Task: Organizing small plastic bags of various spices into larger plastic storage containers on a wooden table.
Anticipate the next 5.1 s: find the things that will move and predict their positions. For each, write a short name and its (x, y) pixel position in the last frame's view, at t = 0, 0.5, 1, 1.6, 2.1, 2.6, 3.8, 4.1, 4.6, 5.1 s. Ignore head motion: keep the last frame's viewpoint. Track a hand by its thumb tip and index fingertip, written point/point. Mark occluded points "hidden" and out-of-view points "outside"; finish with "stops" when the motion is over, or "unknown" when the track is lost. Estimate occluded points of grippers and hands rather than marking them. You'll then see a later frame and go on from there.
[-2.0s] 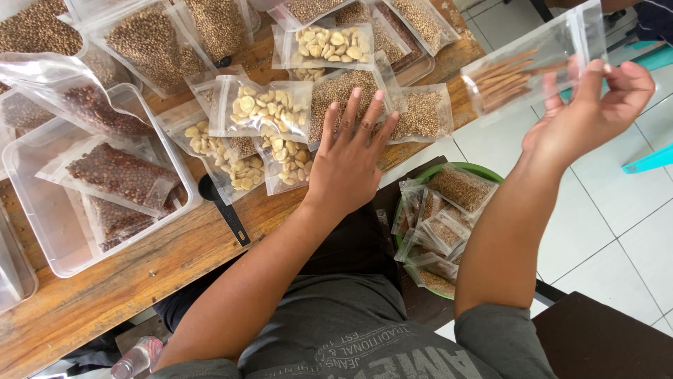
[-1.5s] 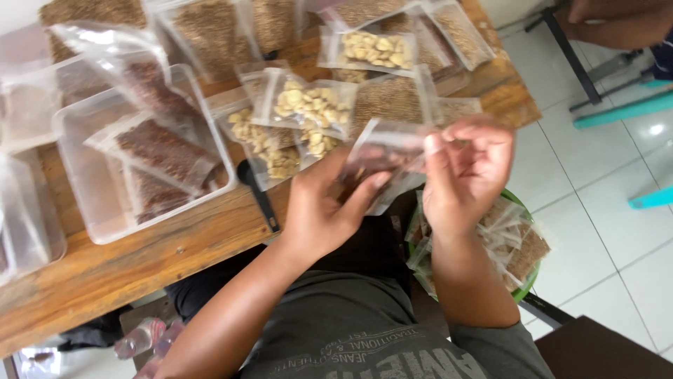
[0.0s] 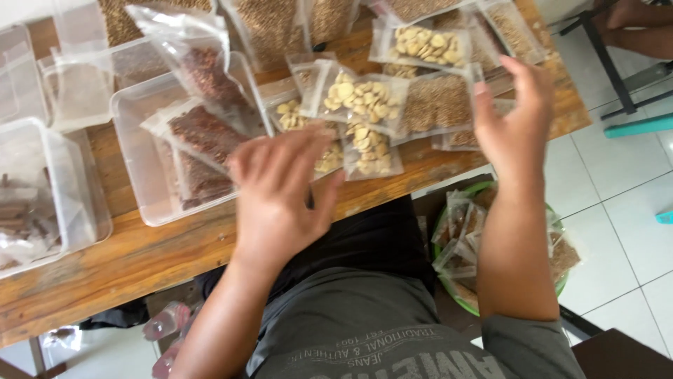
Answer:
clear bag of red-brown beans: (488, 34) (488, 34) (488, 34) (488, 34) (485, 49) (482, 55) (521, 44) (491, 56) (336, 142) (134, 151)
left hand: (343, 169)/(330, 137) (412, 157)/(408, 129) (461, 178)/(463, 152) (461, 174)/(472, 157) (461, 174)/(469, 161) (460, 175)/(466, 161) (455, 182)/(472, 153) (457, 189)/(464, 167) (357, 171)/(308, 123) (125, 155)/(42, 148)
right hand: (480, 81)/(499, 59) (483, 76)/(475, 69) (501, 65)/(523, 48) (505, 65)/(529, 47) (494, 69)/(512, 52) (494, 80)/(501, 68) (543, 80)/(552, 83) (519, 96)/(526, 95) (379, 172)/(387, 162) (305, 191)/(301, 184)

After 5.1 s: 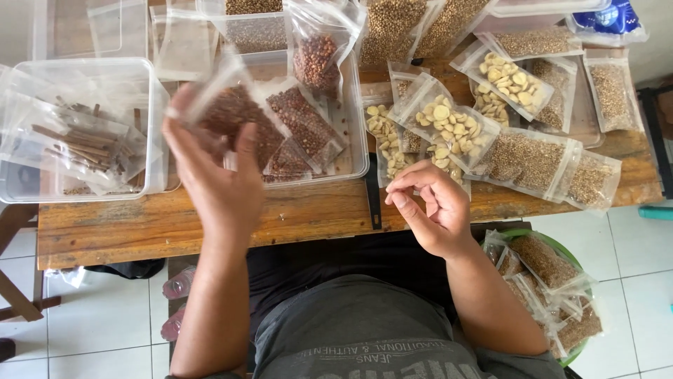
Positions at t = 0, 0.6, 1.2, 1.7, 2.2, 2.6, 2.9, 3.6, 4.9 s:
clear bag of red-brown beans: (231, 116) (270, 134) stops
clear bag of cinnamon sticks: hidden hidden hidden hidden (558, 120) (552, 116) (545, 117) (585, 87) (256, 161)
clear bag of small tan seeds: (553, 93) (553, 93) (553, 93) (565, 88) (577, 81) (569, 88) stops
left hand: (243, 119)/(187, 95) (268, 127)/(201, 78) (362, 172)/(351, 148) (415, 203)/(428, 195) (418, 206)/(432, 198) (419, 207)/(434, 198) (417, 207)/(432, 198) (416, 209)/(428, 201) (238, 223)/(175, 195)
right hand: (396, 196)/(396, 190) (418, 197)/(418, 192) (537, 114)/(557, 83) (561, 125)/(583, 92) (557, 118)/(566, 107) (530, 125)/(551, 103) (525, 127)/(533, 113) (575, 100)/(598, 86) (274, 261)/(264, 226)

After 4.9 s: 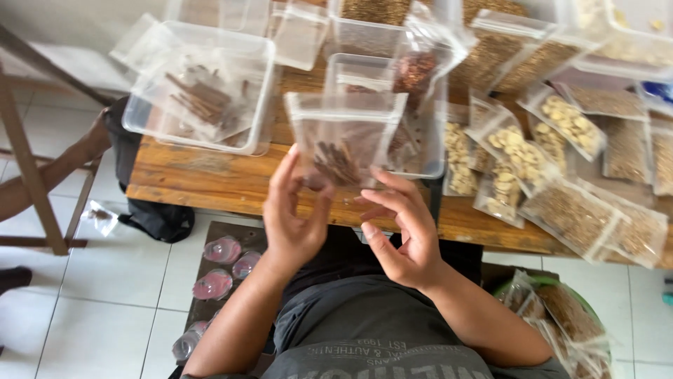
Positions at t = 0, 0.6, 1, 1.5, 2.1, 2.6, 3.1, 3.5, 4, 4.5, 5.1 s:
clear bag of cinnamon sticks: (342, 145) (219, 92) (219, 92) (219, 92) hidden hidden hidden hidden hidden hidden hidden
clear bag of cinnamon sticks: hidden hidden hidden hidden (536, 371) (536, 371) (532, 361) (553, 367) (564, 356) (578, 341) (647, 351)
left hand: (328, 190)/(291, 151) (231, 119)/(183, 96) (303, 146)/(264, 117) (487, 270)/(494, 261) (519, 331)/(526, 335) (531, 331)/(528, 303) (529, 321)/(541, 292) (536, 324)/(545, 299) (544, 329)/(557, 320) (556, 317)/(560, 317) (519, 284)/(512, 282)
right hand: (364, 224)/(364, 192) (336, 256)/(327, 245) (431, 293)/(420, 283) outside/(564, 375) (599, 378)/(595, 365) (568, 371)/(561, 356) outside/(540, 378) outside/(565, 373) outside/(593, 348) (601, 360)/(593, 353) (654, 369)/(654, 369)

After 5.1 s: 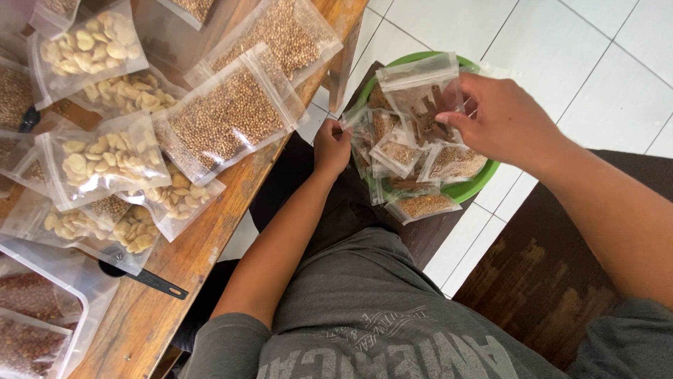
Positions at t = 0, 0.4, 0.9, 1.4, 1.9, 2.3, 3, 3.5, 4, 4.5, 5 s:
clear bag of cinnamon sticks: (426, 102) (424, 110) (421, 112) (408, 136) (363, 142) (343, 138) (343, 136) (335, 136) (334, 135) (325, 138) (321, 149)
clear bag of coriander seeds: (402, 83) (402, 83) (402, 83) (402, 83) (402, 83) (385, 67) (399, 62) outside (190, 15) stops
left hand: (349, 128)/(343, 133) (343, 131)/(337, 133) (345, 145)/(335, 124) (350, 144)/(333, 122) (369, 144)/(336, 109) (354, 139)/(354, 133) (353, 140)/(350, 132) (345, 144)/(341, 133) (341, 140)/(335, 139) (331, 146)/(327, 145) (331, 157)/(323, 135)
right hand: (438, 118)/(445, 109) (433, 123)/(444, 112) (440, 128)/(443, 120) (429, 140)/(423, 131) (387, 153)/(381, 149) (396, 57)/(401, 39) (425, 41)/(431, 38) outside unknown

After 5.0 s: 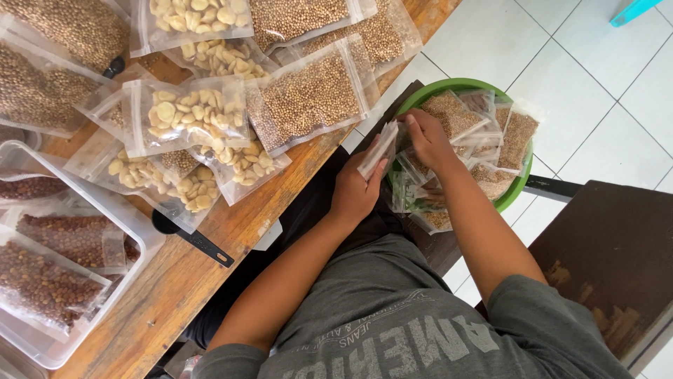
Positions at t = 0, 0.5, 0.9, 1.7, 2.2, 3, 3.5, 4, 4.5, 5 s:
clear bag of cinnamon sticks: (377, 151) (379, 205) (264, 303) outside outside outside outside stops
clear bag of cinnamon sticks: hidden (396, 172) (314, 286) outside hidden hidden hidden hidden hidden hidden
left hand: (386, 159)/(380, 139) (387, 211)/(392, 192) (273, 328)/(272, 308) outside outside outside outside (369, 241)/(359, 241) (387, 194)/(384, 187) (410, 188)/(399, 172)
right hand: (411, 115)/(394, 121) (397, 147)/(401, 149) (321, 323)/(304, 292) outside outside outside (144, 358)/(102, 361) (420, 115)/(419, 111) (467, 107)/(471, 100) (485, 151)/(488, 138)

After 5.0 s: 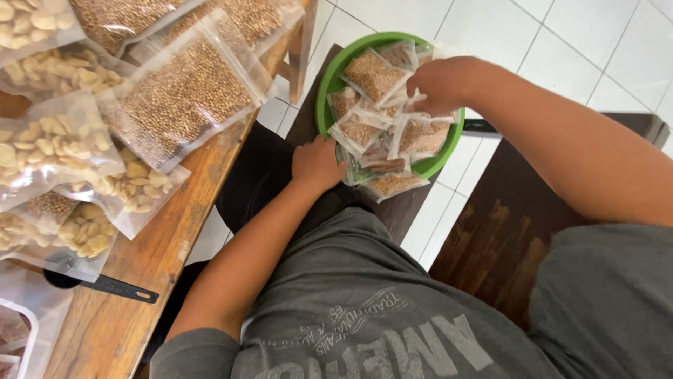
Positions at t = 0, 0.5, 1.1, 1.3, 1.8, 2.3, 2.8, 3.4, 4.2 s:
clear bag of thick cinnamon pieces: (381, 166) (381, 166) (371, 170) (371, 172) (364, 162) (355, 156) (316, 215) outside outside
left hand: (347, 163)/(333, 148) (335, 160)/(328, 155) (333, 161)/(331, 171) (335, 172)/(334, 183) (341, 179)/(343, 182) (312, 156)/(314, 153) (275, 236)/(270, 210) outside outside
right hand: (405, 111)/(408, 96) (391, 131)/(394, 123) (393, 130)/(395, 126) (393, 131)/(394, 127) (396, 129)/(396, 128) (365, 119)/(370, 124) (331, 235)/(351, 234) outside outside

